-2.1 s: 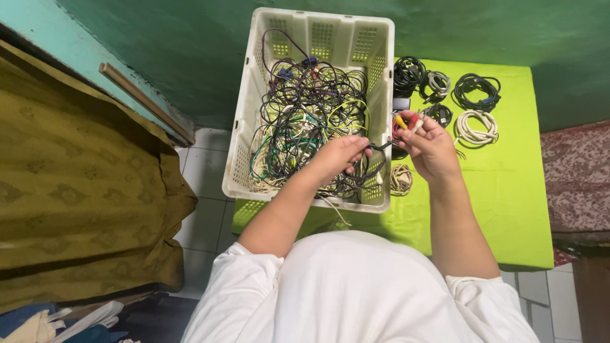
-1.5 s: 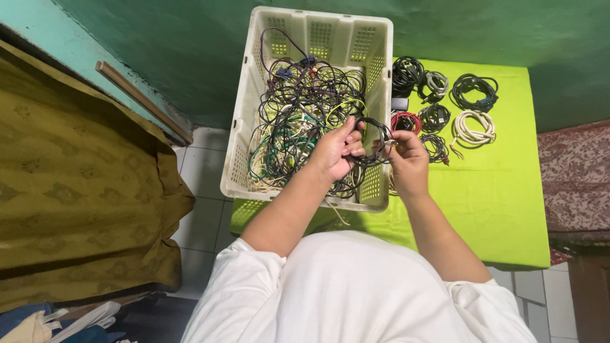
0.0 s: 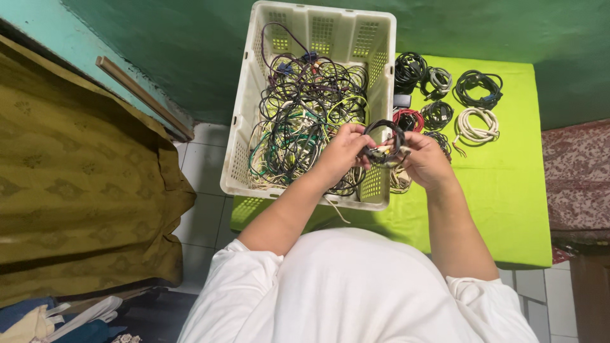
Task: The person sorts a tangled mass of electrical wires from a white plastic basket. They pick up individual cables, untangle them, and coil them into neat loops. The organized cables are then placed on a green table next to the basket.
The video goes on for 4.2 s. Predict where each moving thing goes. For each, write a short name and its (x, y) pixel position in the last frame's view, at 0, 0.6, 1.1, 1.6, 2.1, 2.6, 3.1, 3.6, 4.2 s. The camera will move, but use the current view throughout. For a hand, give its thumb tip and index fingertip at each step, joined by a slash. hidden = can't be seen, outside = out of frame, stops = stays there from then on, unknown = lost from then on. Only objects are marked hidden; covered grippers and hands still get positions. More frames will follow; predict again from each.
black RCA cable with red, yellow and white plugs: (383, 143) (388, 146) (387, 172) (373, 170) (370, 161) (371, 163) (372, 168) (372, 170) (370, 161)
left hand: (366, 136)/(369, 130) (374, 147)/(378, 130) (377, 172)/(393, 130) (366, 158)/(383, 149) (360, 152)/(362, 153) (368, 158)/(366, 148) (369, 159)/(368, 149) (368, 161)/(372, 155) (361, 151)/(366, 146)
right hand: (397, 147)/(393, 141) (401, 148)/(397, 140) (396, 157)/(392, 153) (390, 158)/(381, 157) (387, 147)/(379, 133) (377, 160)/(375, 149) (379, 161)/(376, 150) (384, 167)/(383, 148) (373, 161)/(374, 143)

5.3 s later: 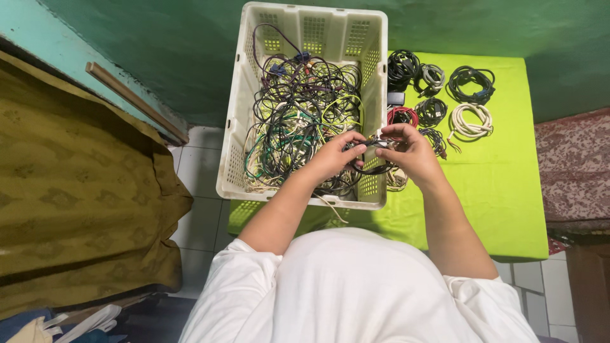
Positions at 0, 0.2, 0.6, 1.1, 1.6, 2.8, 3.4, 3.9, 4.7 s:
black RCA cable with red, yellow and white plugs: (372, 156) (369, 150) (376, 147) (372, 157) (373, 159) (375, 160) (375, 148) (402, 125) (445, 133)
left hand: (363, 148)/(364, 144) (359, 141)/(362, 137) (356, 136)/(362, 137) (356, 138)/(363, 142) (358, 137)/(359, 142) (369, 142)/(368, 143) (354, 128)/(359, 127) (358, 126)/(365, 121) (357, 133)/(363, 126)
right hand: (379, 152)/(384, 131) (389, 141)/(388, 130) (386, 148)/(381, 143) (380, 159)/(372, 153) (389, 147)/(377, 133) (391, 156)/(382, 147) (382, 155)/(383, 134) (402, 134)/(397, 123) (445, 135)/(448, 134)

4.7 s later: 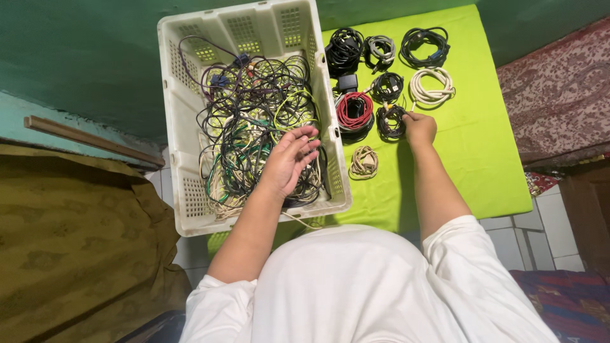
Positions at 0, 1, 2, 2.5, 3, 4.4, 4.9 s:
black RCA cable with red, yellow and white plugs: (392, 121) (358, 159) stops
thin yellow-green wire: (294, 106) (286, 100) (298, 75) (264, 128) (281, 126) (257, 136) (271, 128)
left hand: (303, 140)/(309, 130) (255, 142)/(256, 133) (272, 135)/(284, 117) (241, 125)/(261, 122) (274, 145)/(283, 137) (245, 126)/(267, 118) (267, 131)/(281, 119)
right hand: (403, 113)/(407, 111) (291, 94)/(284, 93) (321, 27)/(308, 20) (281, 116)/(276, 89) (288, 142)/(287, 135) (300, 149)/(300, 143) (284, 158)/(278, 148)

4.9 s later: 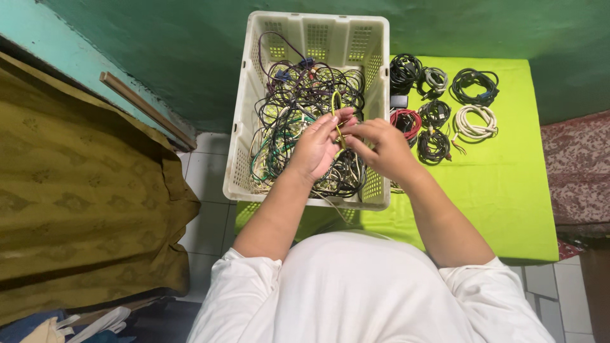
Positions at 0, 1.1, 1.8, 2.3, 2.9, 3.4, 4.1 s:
thin yellow-green wire: (337, 116) (356, 119) (357, 139) (335, 128) (360, 135) (365, 140) (351, 121)
left hand: (334, 118)/(348, 111) (352, 133)/(350, 129) (351, 127)/(359, 125) (323, 111)/(331, 109) (356, 135)/(357, 133) (358, 138)/(359, 120) (328, 114)/(327, 118)
right hand: (348, 142)/(344, 132) (363, 134)/(360, 117) (362, 130)/(357, 127) (353, 145)/(355, 123) (371, 128)/(365, 117) (373, 129)/(366, 122) (380, 125)/(371, 129)

